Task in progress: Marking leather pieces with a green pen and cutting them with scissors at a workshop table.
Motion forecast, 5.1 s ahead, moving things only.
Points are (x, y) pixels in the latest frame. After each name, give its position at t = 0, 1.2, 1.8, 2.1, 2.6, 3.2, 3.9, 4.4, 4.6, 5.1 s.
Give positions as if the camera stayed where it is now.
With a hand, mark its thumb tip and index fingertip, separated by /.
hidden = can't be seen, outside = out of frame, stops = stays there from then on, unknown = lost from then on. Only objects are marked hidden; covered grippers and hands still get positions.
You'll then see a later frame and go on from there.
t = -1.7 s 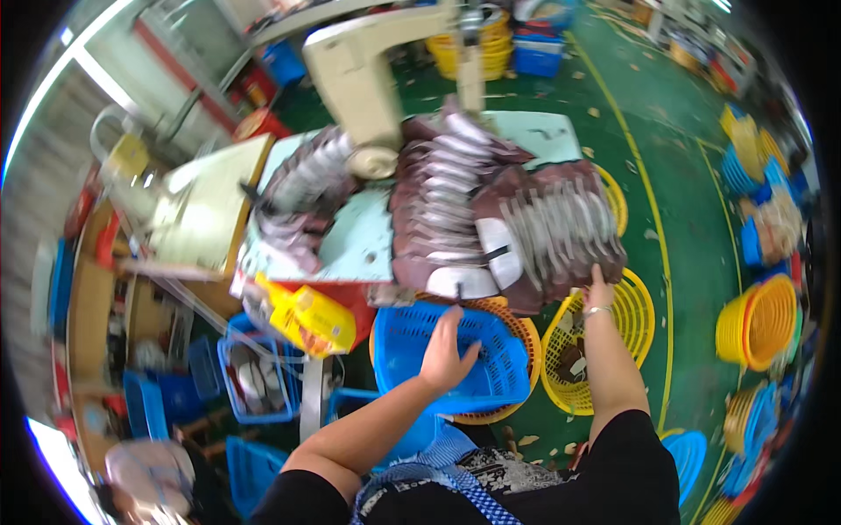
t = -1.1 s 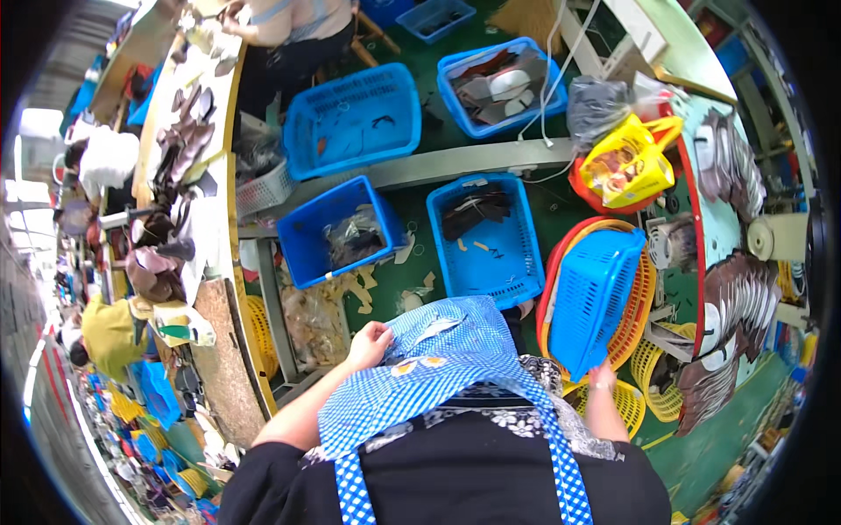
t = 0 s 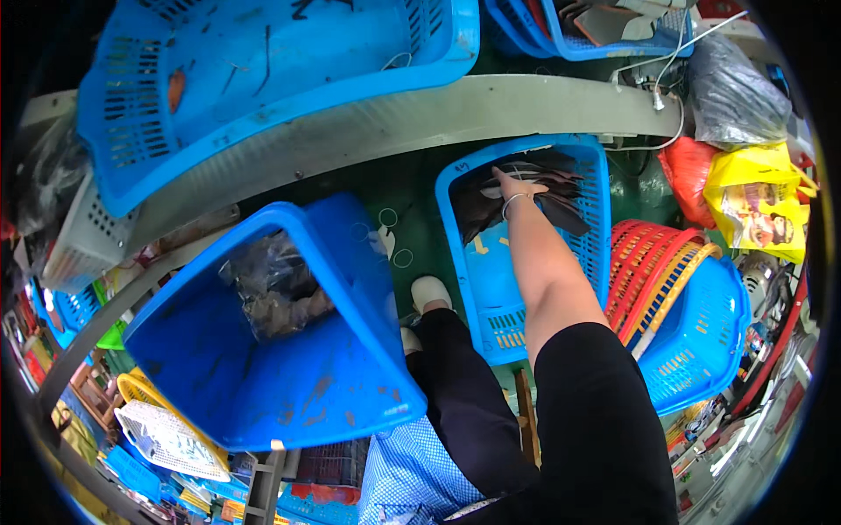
stack of brown leather pieces: (519, 197) hidden hidden outside outside outside outside stops

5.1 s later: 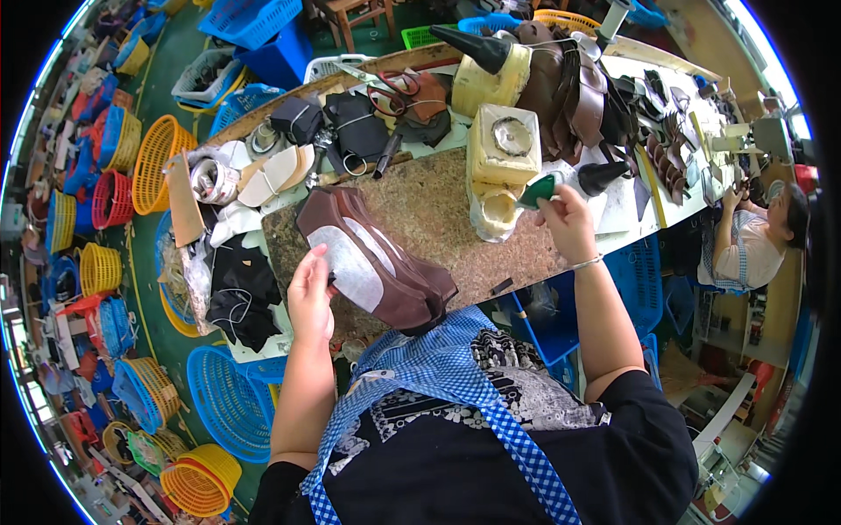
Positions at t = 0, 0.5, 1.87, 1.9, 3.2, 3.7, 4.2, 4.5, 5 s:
green glue brush: (536, 193) (542, 213) (427, 269) (425, 279) (480, 206) (516, 216) (355, 196) (359, 183) (423, 270)
brown leather piece with white patch: (360, 266) (366, 263) (358, 260) (359, 259) (326, 225) (392, 102) stops
left hand: (324, 260)/(323, 246) (348, 262)/(343, 246) (352, 259)/(332, 248) (350, 257)/(331, 246) (306, 239)/(294, 210) (343, 85)/(333, 89) (361, 262)/(343, 258) (362, 267)/(336, 252) (365, 266)/(345, 250)
right hand: (537, 204)/(539, 193) (548, 211)/(547, 200) (426, 287)/(430, 273) (420, 289)/(425, 275) (478, 205)/(491, 193) (498, 217)/(512, 212) (349, 203)/(363, 190) (349, 188)/(366, 185) (419, 277)/(428, 264)

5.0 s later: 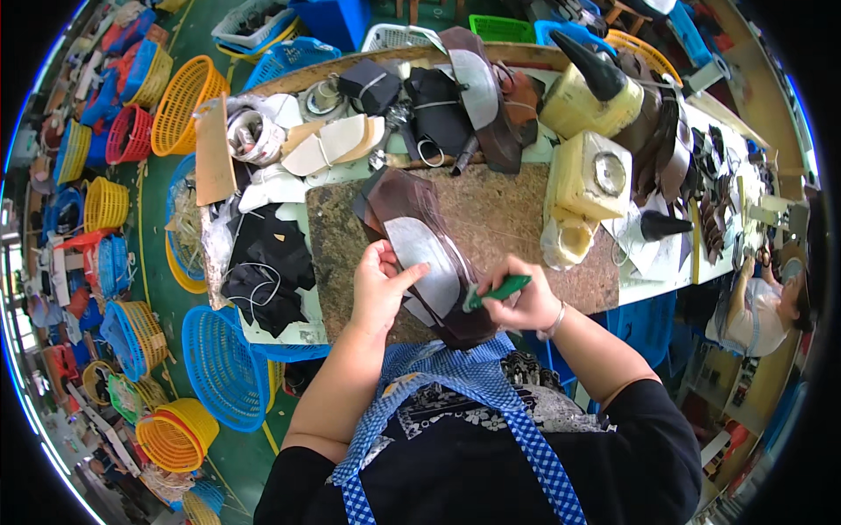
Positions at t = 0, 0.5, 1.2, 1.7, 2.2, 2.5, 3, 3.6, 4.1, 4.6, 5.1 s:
green glue brush: (498, 291) (496, 268) (500, 270) (580, 249) (609, 265) (611, 253) (448, 183) (502, 298) (483, 251) (475, 284) (467, 291)
brown leather piece with white patch: (428, 262) (415, 262) (412, 263) (402, 196) (448, 95) (465, 96) stops
brown leather piece with white patch: hidden hidden hidden (451, 275) (451, 275) (451, 275) (434, 269) (431, 272) (428, 271) (427, 265) (396, 308)
left hand: (423, 268)/(401, 244) (404, 263)/(388, 238) (408, 275)/(404, 244) (389, 241)/(377, 177) (429, 78)/(426, 69) (419, 156)/(409, 149) (424, 275)/(411, 260) (422, 272)/(387, 238) (415, 262)/(393, 234) (414, 249)/(407, 243) (399, 344)/(397, 294)
right hand: (487, 295)/(499, 283) (490, 269)/(501, 261) (478, 269)/(492, 260) (574, 235)/(585, 240) (609, 263)/(615, 261) (611, 238)/(614, 248) (439, 181)/(452, 184) (494, 294)/(506, 288) (482, 241)/(492, 242) (463, 296)/(479, 282) (458, 298)/(440, 277)

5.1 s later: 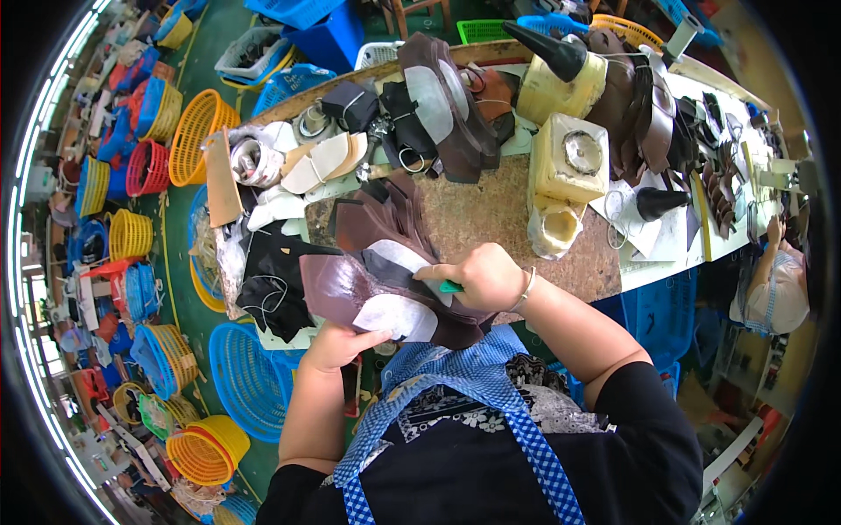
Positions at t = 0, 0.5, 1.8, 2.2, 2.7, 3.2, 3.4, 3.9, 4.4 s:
green glue brush: (451, 286) (494, 241) (385, 187) (371, 208) (457, 237) (491, 284) (435, 226) (455, 265) (427, 254)
brown leather piece with white patch: (386, 306) (346, 242) (414, 114) stops
brown leather piece with white patch: (409, 264) (409, 264) (424, 269) (433, 270) (426, 274) (398, 283) (398, 282) (403, 280) (397, 296)
left hand: (388, 339)/(386, 293) (330, 265)/(313, 208) (413, 278)/(377, 262) (421, 278)/(385, 262) (416, 279)/(386, 261) (381, 286)/(374, 264) (385, 286)/(377, 259) (390, 281)/(380, 261) (406, 335)/(408, 298)
right hand: (444, 293)/(423, 274) (481, 232)/(468, 207) (376, 193)/(390, 178) (359, 219)/(371, 190) (448, 238)/(459, 238) (478, 277)/(486, 273) (423, 218)/(437, 217) (447, 277)/(461, 260) (441, 259)/(422, 253)

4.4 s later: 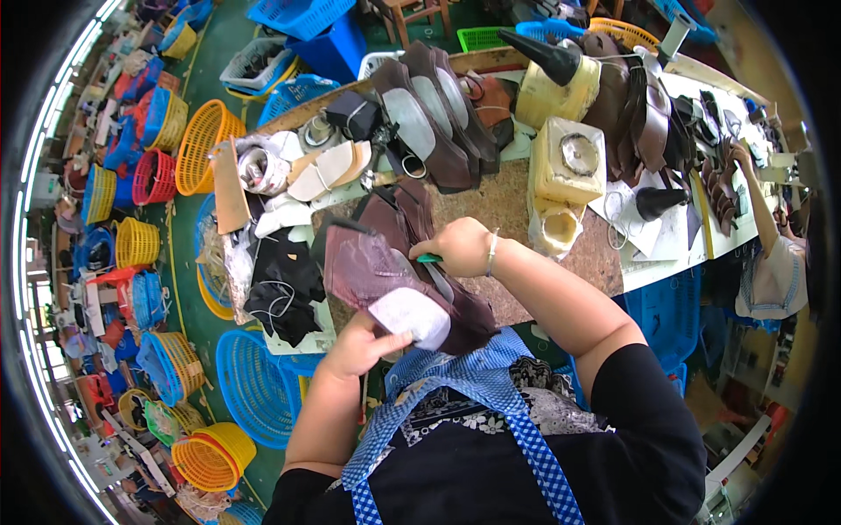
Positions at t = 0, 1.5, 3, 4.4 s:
green glue brush: (430, 259) (421, 233) (462, 292) (573, 229)
brown leather piece with white patch: (401, 299) (395, 124) stops
brown leather piece with white patch: hidden (418, 282) (418, 279) (376, 126)
left hand: (410, 337)/(412, 301) (410, 287)/(383, 274) (397, 266)/(395, 278) (319, 117)/(326, 125)
right hand: (443, 263)/(425, 258) (413, 233)/(426, 224) (452, 302)/(464, 287) (566, 227)/(580, 225)

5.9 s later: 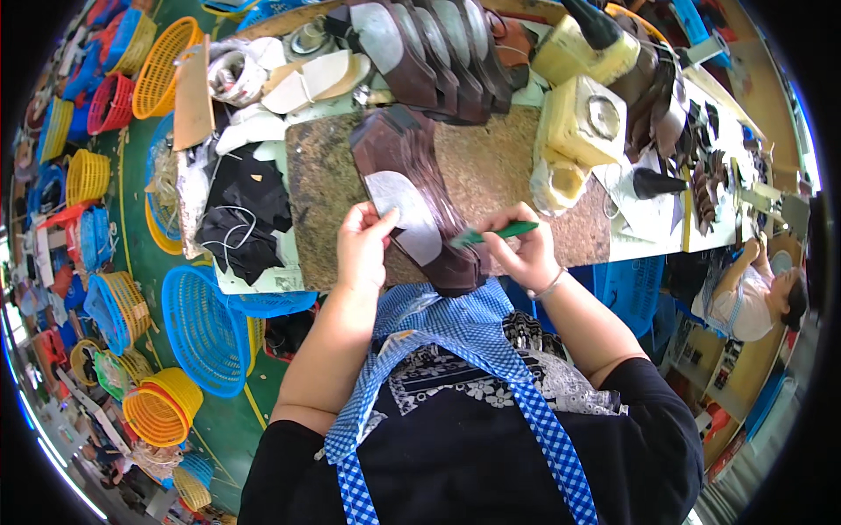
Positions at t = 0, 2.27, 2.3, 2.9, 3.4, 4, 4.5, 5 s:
green glue brush: (495, 232) (582, 195) (582, 195) (415, 125) (455, 211) (454, 196) (457, 219) (453, 218)
brown leather piece with white patch: (409, 213) (364, 45) stops
brown leather piece with white patch: hidden (397, 214) (397, 214) (410, 214) (411, 216) (406, 214) (411, 213) (381, 240)
left hand: (395, 209)/(385, 208) (311, 54)/(309, 52) (316, 67)/(313, 63) (398, 212)/(392, 207) (394, 214)/(393, 208) (387, 209)/(385, 205) (351, 187)/(388, 202) (388, 260)/(388, 229)
right hand: (482, 240)/(496, 231) (575, 190)/(586, 195) (576, 189)/(586, 196) (406, 127)/(424, 119) (450, 209)/(465, 199) (450, 190)/(469, 186) (449, 226)/(463, 209) (451, 218)/(439, 203)

